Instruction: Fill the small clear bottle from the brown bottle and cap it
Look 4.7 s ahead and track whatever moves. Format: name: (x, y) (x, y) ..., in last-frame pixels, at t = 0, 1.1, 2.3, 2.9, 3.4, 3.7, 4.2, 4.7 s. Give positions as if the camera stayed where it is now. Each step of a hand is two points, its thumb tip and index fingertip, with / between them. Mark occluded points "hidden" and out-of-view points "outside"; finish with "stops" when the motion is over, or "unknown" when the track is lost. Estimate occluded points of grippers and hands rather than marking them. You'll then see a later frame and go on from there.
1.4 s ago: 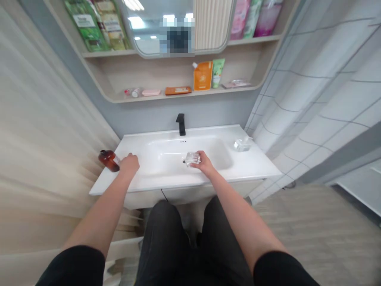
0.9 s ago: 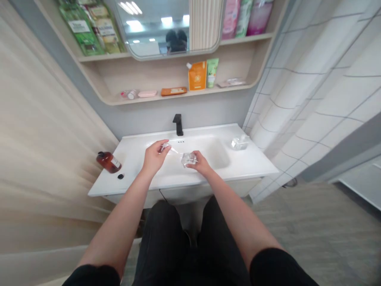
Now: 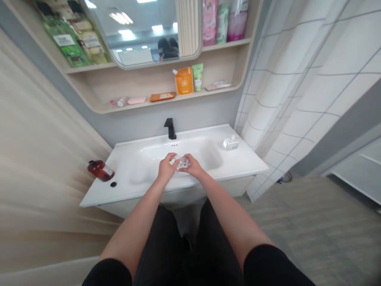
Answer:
small clear square bottle: (183, 164) (183, 163) (183, 163) (183, 167) (214, 152) (242, 150) (237, 147) (236, 150)
white pump cap with tube: (175, 159) (177, 159) (177, 159) (177, 160) (212, 147) (244, 145) (240, 143) (238, 144)
right hand: (178, 170)/(183, 159) (179, 170)/(184, 159) (179, 169)/(184, 158) (180, 171)/(182, 162) (206, 156)/(217, 149) (237, 154)/(252, 150) (231, 151)/(245, 148) (200, 169)/(200, 163)

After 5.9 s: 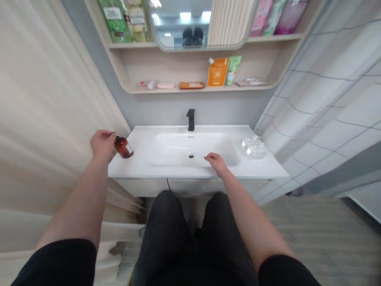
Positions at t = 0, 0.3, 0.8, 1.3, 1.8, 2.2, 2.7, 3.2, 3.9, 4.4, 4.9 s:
brown bottle with white label: (123, 147) (123, 147) (128, 146) (194, 175) (209, 194) (213, 196) (248, 171) (269, 157) (265, 158) stops
black bottle cap: hidden hidden (121, 141) (183, 165) (193, 183) (197, 188) (243, 154) (276, 150) stops
small clear square bottle: (248, 145) (248, 145) (248, 145) (248, 145) (248, 145) (248, 145) (248, 145) (248, 145) (248, 145) (248, 145) (213, 142)
white pump cap with tube: (255, 139) (255, 139) (255, 139) (255, 139) (255, 139) (255, 139) (255, 139) (255, 139) hidden hidden (217, 133)
right hand: (204, 155)/(208, 160) (203, 156)/(208, 160) (204, 156)/(207, 160) (191, 192)/(194, 165) (208, 203)/(207, 179) (210, 208)/(209, 181) (242, 177)/(250, 161) (257, 161)/(284, 153) (256, 138)/(258, 133) (249, 135)/(252, 134) (219, 134)/(217, 132)

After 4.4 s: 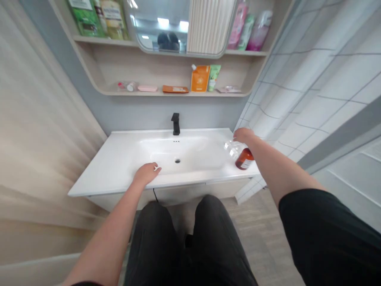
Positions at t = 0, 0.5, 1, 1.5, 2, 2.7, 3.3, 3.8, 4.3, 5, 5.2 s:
small clear square bottle: (229, 145) (198, 146) (172, 159) (175, 162) stops
white pump cap with tube: hidden (202, 138) (173, 151) (176, 156) (173, 159) stops
left hand: (160, 167)/(157, 168) (161, 167)/(159, 162) (178, 164)/(172, 153) (176, 167)/(173, 157) (176, 170)/(175, 158) (180, 168)/(175, 158) (179, 167)/(174, 159) (179, 167)/(172, 159) (179, 167)/(174, 159) (179, 167)/(174, 158) (179, 166)/(172, 156)
right hand: (230, 137)/(233, 137) (204, 138)/(202, 136) (176, 153)/(168, 145) (174, 170)/(174, 156) (173, 173)/(173, 163) stops

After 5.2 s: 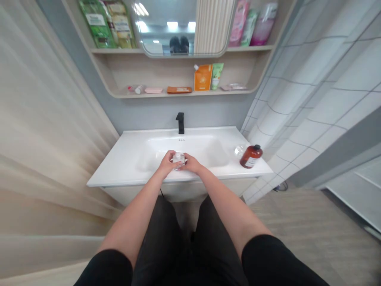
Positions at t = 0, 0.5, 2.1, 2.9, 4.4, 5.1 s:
brown bottle with white label: (251, 156) (251, 156) (251, 156) (251, 156) (252, 155) (193, 177)
black bottle cap: (257, 147) (257, 147) (257, 147) (257, 147) (256, 148) (185, 172)
small clear square bottle: (179, 160) (181, 162) (180, 162) (177, 162) (125, 169) (121, 166)
white pump cap with tube: (177, 156) (178, 150) hidden (120, 160) hidden hidden
left hand: (182, 162)/(177, 153) (178, 154)/(179, 147) (121, 163)/(118, 159) (178, 168)/(174, 157) (138, 171)/(128, 164) (183, 176)/(187, 170)
right hand: (177, 170)/(180, 160) (178, 169)/(180, 160) (179, 170)/(181, 160) (177, 172)/(177, 159) (243, 154)/(265, 151) (194, 188)/(189, 169)

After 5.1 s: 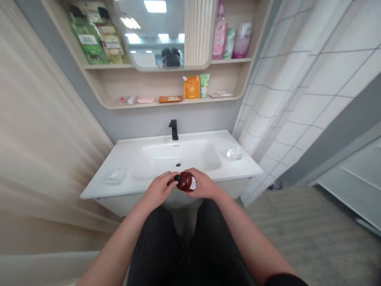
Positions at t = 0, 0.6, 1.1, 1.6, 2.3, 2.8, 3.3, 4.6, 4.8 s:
brown bottle with white label: (187, 182) (180, 199) (180, 202) (190, 181) (196, 158) (198, 159) (196, 160) (187, 157) (182, 157)
black bottle cap: (177, 178) hidden hidden hidden (96, 182) (99, 180) stops
small clear square bottle: (116, 176) (116, 176) (116, 176) (116, 176) (116, 176) (114, 175) hidden (163, 157) (163, 157)
left hand: (177, 182)/(180, 175) (175, 186)/(173, 193) (172, 193)/(174, 192) (151, 180)/(151, 180) (101, 182)/(96, 182) (123, 178)/(104, 173) unknown
right hand: (187, 193)/(182, 175) (184, 210)/(178, 192) (181, 213)/(177, 193) (187, 193)/(189, 172) (191, 163)/(197, 152) (192, 163)/(199, 155) (191, 164)/(197, 156) (184, 165)/(188, 154) (180, 164)/(183, 153)

